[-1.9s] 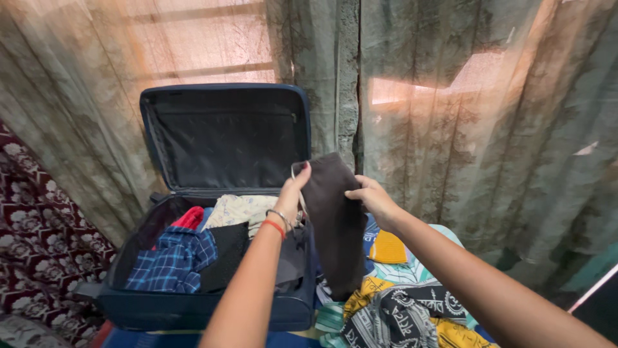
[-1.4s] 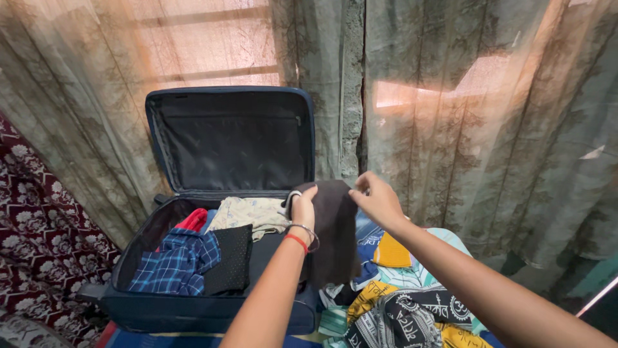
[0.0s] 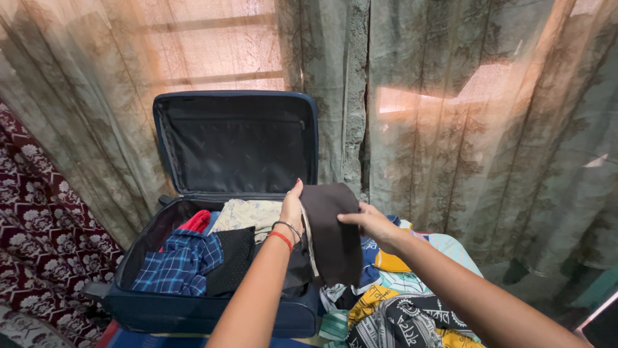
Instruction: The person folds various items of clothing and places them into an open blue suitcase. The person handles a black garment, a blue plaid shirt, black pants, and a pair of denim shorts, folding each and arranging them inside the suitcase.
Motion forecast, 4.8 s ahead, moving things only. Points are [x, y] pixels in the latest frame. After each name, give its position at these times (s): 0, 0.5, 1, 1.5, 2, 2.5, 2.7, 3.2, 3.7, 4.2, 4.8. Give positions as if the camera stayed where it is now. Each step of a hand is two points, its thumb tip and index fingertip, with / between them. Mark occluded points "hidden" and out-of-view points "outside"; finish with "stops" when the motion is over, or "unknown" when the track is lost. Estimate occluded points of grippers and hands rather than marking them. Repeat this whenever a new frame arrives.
dark brown pants: [332, 230] [331, 226] [349, 230] [333, 209] [303, 205] [248, 212] [228, 223] [224, 230] [221, 226] [228, 230] [209, 231]
left hand: [299, 180]/[320, 188] [312, 179]/[322, 182] [324, 184]/[335, 198] [319, 197]/[309, 188] [287, 178]/[291, 174] [244, 200]/[248, 191] [229, 217]/[225, 198] [225, 232]/[218, 207] [232, 233]/[215, 212] [239, 238]/[234, 226] [250, 212]/[240, 198]
right hand: [343, 216]/[340, 211] [341, 222]/[342, 209] [348, 211]/[342, 198] [350, 197]/[360, 183] [313, 209]/[329, 183] [268, 212]/[267, 205] [247, 219]/[248, 215] [240, 241]/[251, 221] [237, 241]/[232, 219] [242, 247]/[238, 229] [261, 228]/[267, 217]

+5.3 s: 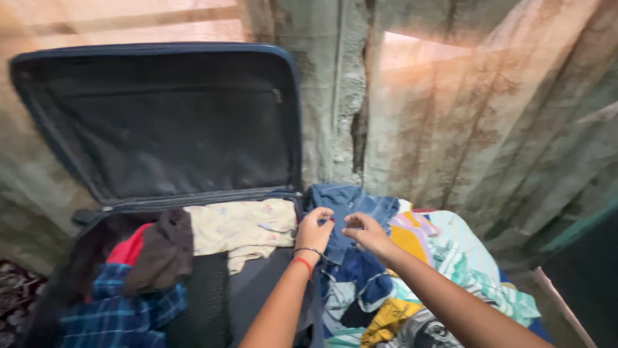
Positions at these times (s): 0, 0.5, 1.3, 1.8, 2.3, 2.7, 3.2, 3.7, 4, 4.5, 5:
blue denim shorts: [350, 207] [350, 207] [350, 210] [353, 206] [353, 203] [346, 211] [344, 221] [353, 235] [357, 241] [344, 248] [363, 226]
left hand: [332, 220]/[330, 211] [348, 241]/[340, 230] [358, 250]/[343, 232] [357, 239]/[352, 217] [346, 201]/[337, 203] [318, 170]/[325, 183] [285, 139]/[288, 156] [292, 153]/[272, 165] [299, 181]/[294, 166] [302, 168]/[298, 158] [293, 156]/[278, 152]
right hand: [345, 230]/[345, 222] [362, 246]/[358, 234] [369, 239]/[368, 234] [362, 232]/[365, 226] [361, 224]/[370, 194] [370, 229]/[382, 195] [398, 180]/[398, 169] [410, 143]/[414, 134] [411, 156]/[411, 145] [403, 221]/[413, 182] [436, 157]/[431, 148]

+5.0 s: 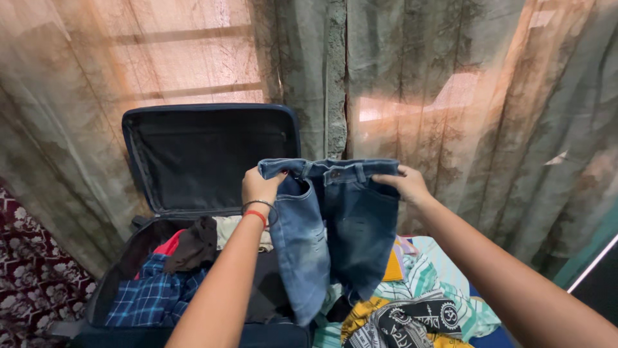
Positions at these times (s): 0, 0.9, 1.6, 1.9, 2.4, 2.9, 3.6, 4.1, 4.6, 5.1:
blue denim shorts: [330, 224] [348, 229] [346, 221] [359, 225] [367, 234] [357, 248] [348, 231] [328, 225] [245, 216] [171, 224]
left hand: [283, 173]/[275, 171] [325, 167]/[329, 183] [313, 167]/[316, 163] [312, 168]/[316, 166] [335, 209]/[341, 212] [330, 185]/[335, 188] [316, 185]/[319, 181] [293, 216]/[290, 200] [208, 197]/[204, 190] [137, 208]/[129, 191]
right hand: [376, 177]/[376, 172] [344, 172]/[345, 167] [357, 186]/[381, 162] [370, 177]/[361, 183] [379, 167]/[369, 175] [346, 215]/[347, 192] [380, 208]/[368, 220] [356, 196]/[349, 186] [279, 196]/[285, 177] [191, 216]/[210, 194]

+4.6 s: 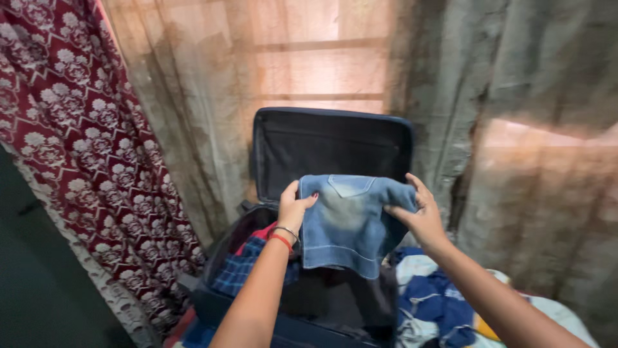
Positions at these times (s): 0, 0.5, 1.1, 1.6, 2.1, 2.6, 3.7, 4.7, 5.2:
blue denim shorts: [350, 220] [276, 212] [284, 227] [289, 234] [285, 235] [290, 228] [284, 222] [287, 228] [282, 224]
left hand: [317, 195]/[315, 188] [255, 193]/[249, 177] [266, 211]/[260, 195] [271, 227]/[273, 233] [276, 241]/[275, 247] [265, 228]/[277, 232] [262, 213]/[270, 220] [288, 236]/[284, 226] [285, 230]/[283, 227]
right hand: [388, 208]/[397, 190] [297, 209]/[313, 193] [298, 221]/[310, 210] [305, 222]/[311, 215] [292, 215]/[294, 203] [267, 245]/[264, 231] [266, 231]/[266, 218] [287, 240]/[296, 226] [292, 240]/[297, 232]

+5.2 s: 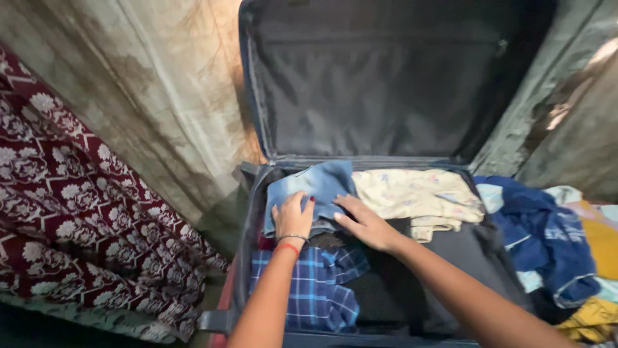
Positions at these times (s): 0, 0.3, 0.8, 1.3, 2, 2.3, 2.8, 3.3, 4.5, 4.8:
blue denim shorts: [311, 193] [297, 212] stops
blue printed T-shirt: [543, 234] [543, 234] [534, 234] [529, 232] [550, 230] [552, 200] [472, 213] [371, 254] [355, 246] [373, 269]
left hand: [312, 198]/[305, 193] [383, 190]/[382, 182] [518, 229]/[503, 213] [505, 259]/[473, 232] [516, 215]/[502, 191] [488, 143]/[482, 128] [370, 122]/[370, 123] [262, 120]/[268, 109] [277, 162]/[274, 172] [326, 181]/[323, 194]
right hand: [337, 217]/[336, 201] [409, 217]/[403, 204] [528, 243]/[531, 230] [550, 262]/[550, 253] [554, 192]/[548, 188] [550, 228]/[542, 161] [466, 162]/[459, 133] [385, 197]/[384, 183] [443, 149]/[423, 134] [430, 134]/[416, 119]

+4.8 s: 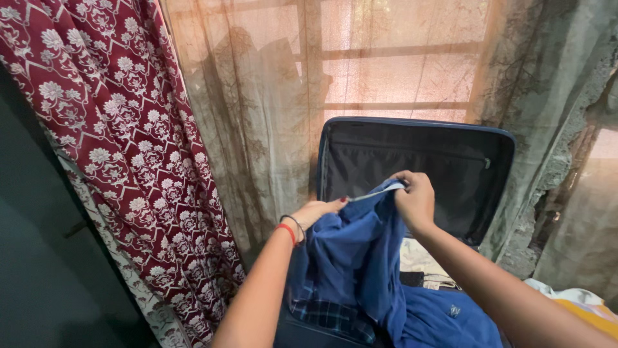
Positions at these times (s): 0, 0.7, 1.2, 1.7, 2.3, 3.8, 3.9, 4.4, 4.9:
blue printed T-shirt: [359, 249] [363, 256] [375, 254] [386, 241] [473, 244] outside [607, 277] [584, 296] [570, 309]
left hand: [343, 202]/[343, 217] [343, 178]/[348, 180] [346, 223]/[349, 189] [358, 198]/[360, 197] [461, 200]/[450, 189] [514, 164]/[521, 171] [508, 160]/[512, 168] [476, 200]/[480, 197] [481, 202]/[474, 198]
right hand: [398, 187]/[392, 179] [347, 225]/[347, 210] [376, 193]/[371, 190] [391, 184]/[386, 185] [505, 196]/[494, 194] outside outside outside outside

